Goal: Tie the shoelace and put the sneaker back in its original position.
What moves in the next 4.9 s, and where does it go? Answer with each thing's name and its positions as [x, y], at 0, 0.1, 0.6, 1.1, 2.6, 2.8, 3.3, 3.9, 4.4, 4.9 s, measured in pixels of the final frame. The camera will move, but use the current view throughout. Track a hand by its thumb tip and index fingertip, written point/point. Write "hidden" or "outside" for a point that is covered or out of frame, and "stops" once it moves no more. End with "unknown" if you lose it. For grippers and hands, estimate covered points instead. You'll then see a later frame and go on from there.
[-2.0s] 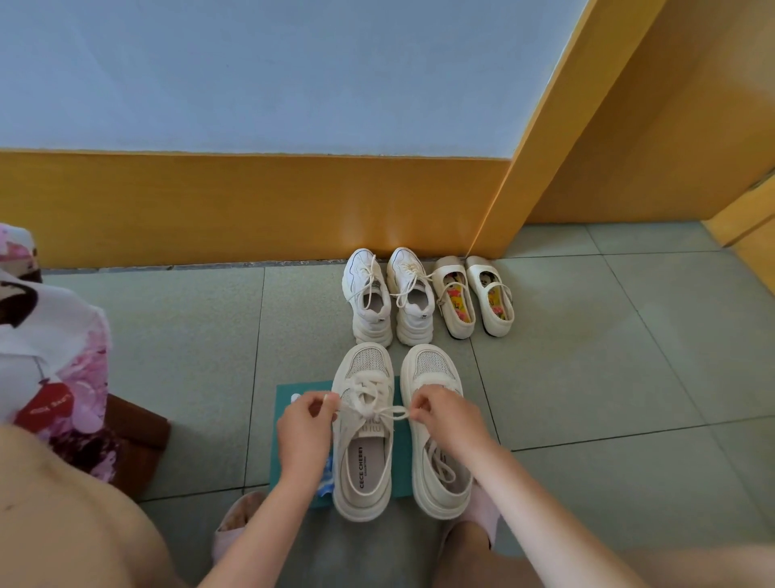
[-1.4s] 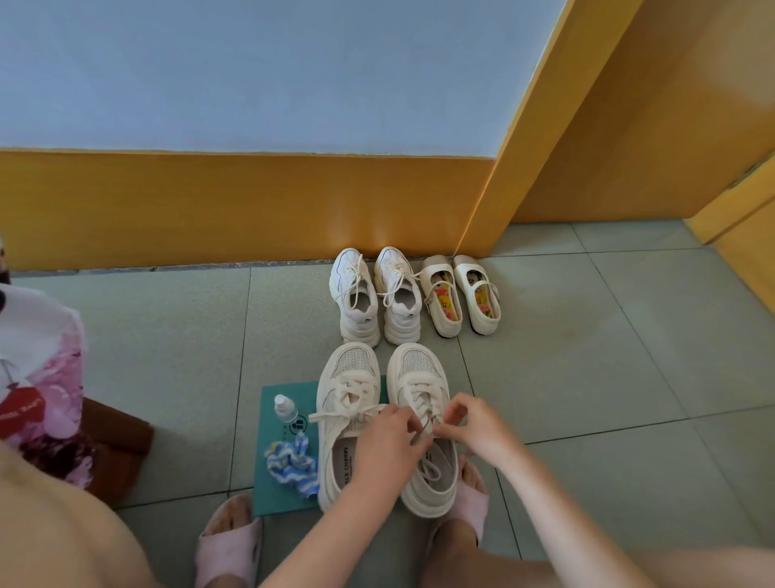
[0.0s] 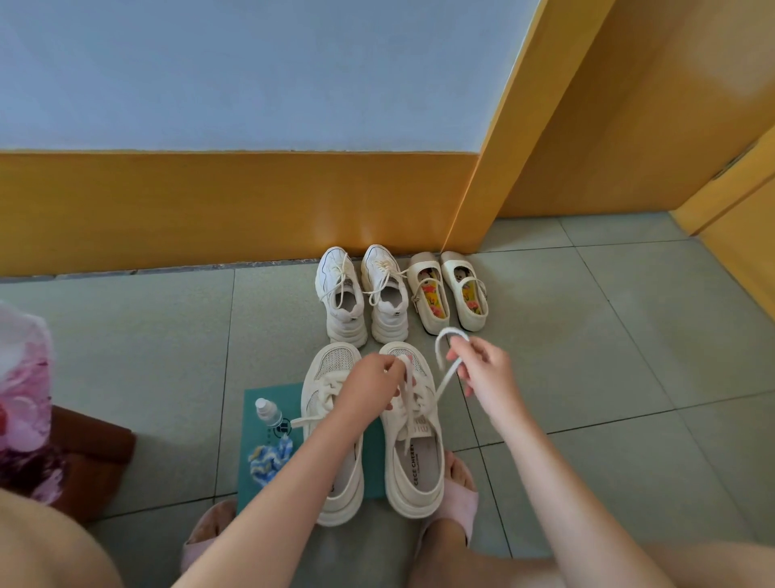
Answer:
cream shoelace: [424, 386] [423, 384] [416, 384] [420, 385] [406, 391] [406, 390] [414, 389] [404, 393] [413, 411] [415, 412]
left hand: [402, 356]/[411, 382] [398, 345]/[408, 374] [407, 383]/[396, 383] [412, 391]/[415, 385] [414, 400]/[419, 390] [416, 401]/[416, 389] [417, 401]/[420, 391] [413, 402]/[416, 389] [395, 404]/[373, 396] [404, 423]/[399, 415]
right hand: [452, 341]/[447, 362] [461, 338]/[451, 362] [426, 373]/[424, 381] [435, 336]/[428, 344] [417, 393]/[401, 377] [414, 393]/[404, 387] [432, 370]/[430, 363] [412, 391]/[404, 384] [433, 416]/[443, 419] [431, 406]/[441, 415]

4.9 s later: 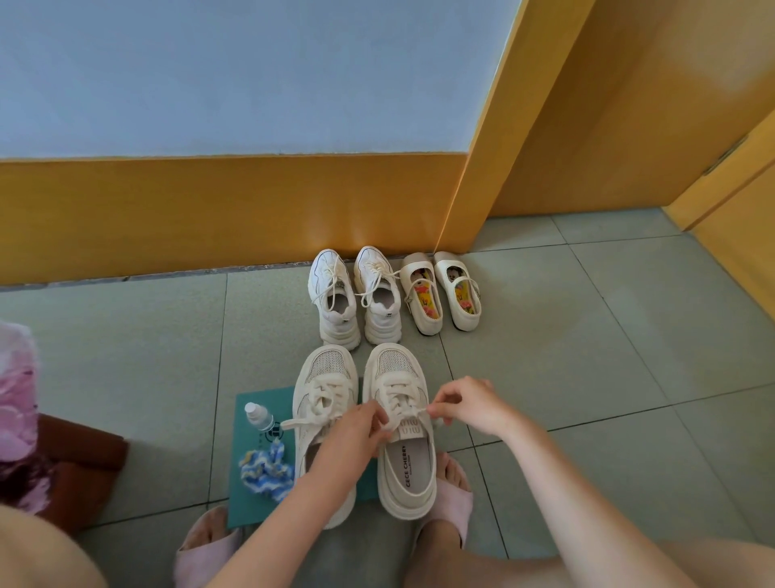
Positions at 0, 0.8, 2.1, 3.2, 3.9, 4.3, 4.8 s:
cream shoelace: [406, 413] [406, 403] [404, 397] [403, 395] [401, 400] [402, 410] [402, 413]
left hand: [394, 424]/[389, 417] [387, 375]/[407, 387] [403, 381]/[416, 384] [399, 398]/[405, 380] [401, 397]/[399, 393] [369, 404]/[372, 404] [363, 402]/[364, 405]
right hand: [421, 406]/[432, 416] [421, 402]/[422, 399] [412, 389]/[419, 389] [411, 398]/[401, 382] [407, 398]/[407, 405] [433, 409]/[433, 419] [440, 407]/[438, 421]

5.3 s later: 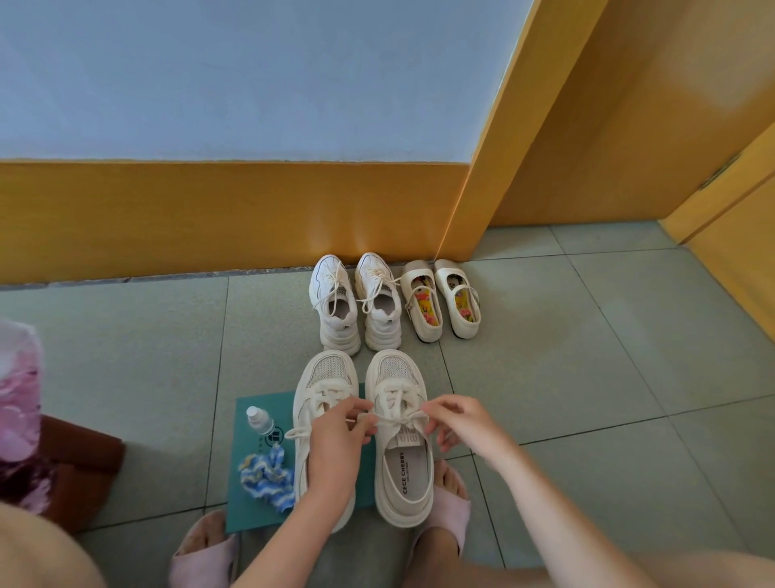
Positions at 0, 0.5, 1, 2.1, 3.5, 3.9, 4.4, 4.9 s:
cream mesh-toe sneaker: [323, 439] [323, 439] [323, 439] [325, 441] [331, 393] [241, 292] [216, 320] [229, 321]
cream mesh-toe sneaker: [401, 438] [401, 438] [401, 438] [397, 438] [400, 396] [332, 302] [278, 298] [279, 310]
cream shoelace: [401, 419] [400, 421] [400, 422] [398, 409] [411, 369] [343, 276] [285, 276] [281, 291]
left hand: [371, 416]/[376, 409] [371, 421]/[377, 416] [369, 423]/[377, 421] [357, 417]/[300, 403] [332, 373]/[310, 370] [239, 272]/[220, 284] [211, 301]/[194, 309] [229, 303]/[213, 306]
right hand: [422, 407]/[421, 414] [417, 414]/[418, 411] [432, 408]/[431, 415] [374, 427]/[417, 411] [396, 379]/[414, 375] [329, 280]/[353, 279] [276, 283]/[300, 277] [278, 298]/[298, 294]

